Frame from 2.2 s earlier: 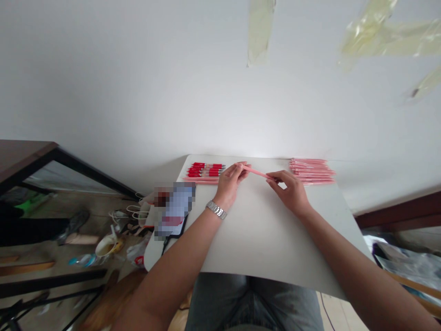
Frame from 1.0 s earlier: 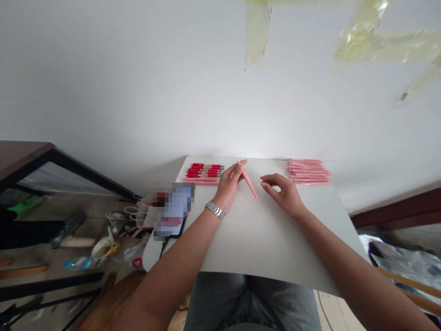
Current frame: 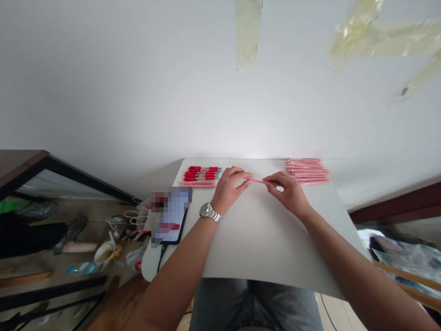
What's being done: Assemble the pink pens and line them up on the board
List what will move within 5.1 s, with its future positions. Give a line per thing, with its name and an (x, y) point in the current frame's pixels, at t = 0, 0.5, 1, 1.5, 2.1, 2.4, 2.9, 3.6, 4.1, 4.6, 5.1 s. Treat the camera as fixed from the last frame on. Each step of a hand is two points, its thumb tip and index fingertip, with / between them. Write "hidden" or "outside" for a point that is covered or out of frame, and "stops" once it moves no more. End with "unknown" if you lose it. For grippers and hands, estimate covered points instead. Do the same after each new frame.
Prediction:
pink pen: (254, 179) (267, 175) (271, 174) (258, 172) (275, 189) (290, 190) (298, 191) (305, 188) (305, 188) (306, 188) (312, 189)
left hand: (252, 181)/(254, 175) (257, 182)/(258, 179) (253, 177)/(255, 174) (252, 170)/(252, 159) (267, 188)/(269, 188) (277, 188)/(277, 188) (285, 189)/(284, 190) (288, 187)/(290, 190) (290, 187)/(291, 187) (265, 183)/(266, 184) (248, 189)/(249, 190)
right hand: (267, 183)/(264, 182) (267, 181)/(267, 180) (271, 174)/(269, 174) (263, 178)/(262, 178) (287, 193)/(280, 186) (304, 195)/(299, 190) (311, 193)/(308, 192) (316, 189)/(311, 187) (317, 189)/(312, 188) (315, 189)/(310, 186) (274, 182)/(280, 186)

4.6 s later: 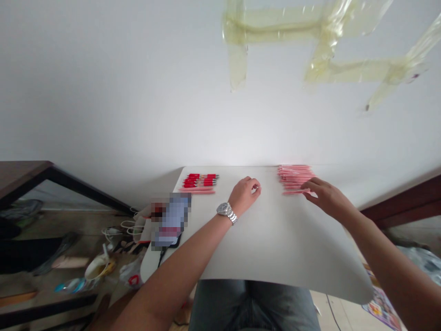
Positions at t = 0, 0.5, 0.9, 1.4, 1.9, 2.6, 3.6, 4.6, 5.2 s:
pink pen barrel: (197, 193) (197, 193) (197, 193) (197, 193) (197, 193) (197, 193) (197, 193) (207, 188) (237, 180)
left hand: (259, 188)/(260, 189) (244, 194)/(245, 195) (243, 194)/(244, 194) (243, 195)/(244, 195) (244, 195)/(245, 195) (230, 192)/(231, 192) (207, 194)/(211, 192) (208, 189)/(212, 188) (239, 176)/(236, 175)
right hand: (306, 193)/(301, 190) (268, 187)/(274, 190) (254, 190)/(260, 194) (254, 190)/(262, 194) (254, 190)/(262, 193) stops

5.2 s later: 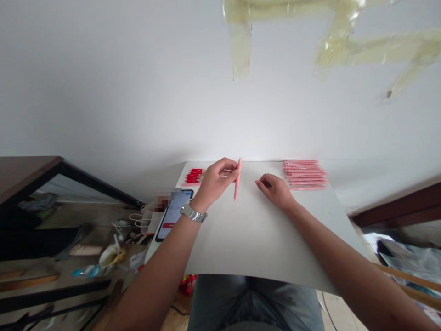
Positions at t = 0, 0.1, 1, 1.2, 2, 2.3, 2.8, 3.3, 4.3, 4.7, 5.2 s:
pink pen barrel: (238, 177) (245, 178) (247, 172) stops
left hand: (241, 172)/(238, 171) (246, 171)/(244, 170) (249, 172)/(247, 172) (249, 172)/(247, 172) (246, 169)/(252, 167) stops
right hand: (258, 182)/(262, 188) (258, 182)/(263, 188) (259, 181)/(257, 177) (257, 183)/(256, 178) (259, 181)/(256, 183) (259, 181)/(256, 183) (259, 180)/(257, 182) (259, 182)/(258, 179) (259, 182)/(259, 179) (262, 179)/(257, 178) (261, 180)/(260, 180)

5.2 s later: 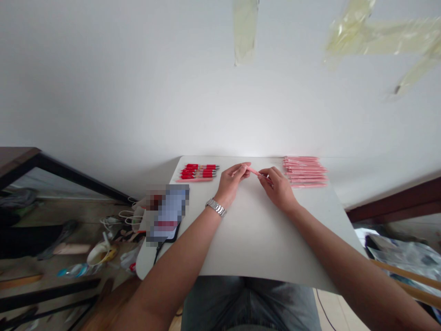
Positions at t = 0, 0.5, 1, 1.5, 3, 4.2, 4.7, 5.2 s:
pink pen barrel: (252, 170) (252, 170) (251, 169) (251, 168) (250, 169) (239, 163) (232, 160) (228, 166)
left hand: (247, 166)/(251, 166) (248, 167)/(251, 166) (247, 166)/(250, 165) (247, 166)/(251, 165) (245, 165)/(248, 163) (236, 160)/(239, 160) (229, 158)/(233, 162) (237, 163)/(237, 162)

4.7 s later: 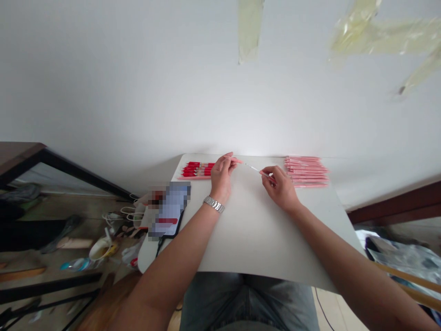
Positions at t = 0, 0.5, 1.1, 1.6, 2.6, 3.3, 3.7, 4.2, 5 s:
left hand: (230, 157)/(235, 160) (239, 162)/(239, 161) (236, 170)/(239, 166) (235, 172)/(239, 169) (243, 166)/(242, 159) (251, 168)/(251, 167) (252, 170)/(252, 169) (253, 170)/(249, 165) (248, 167)/(244, 164)

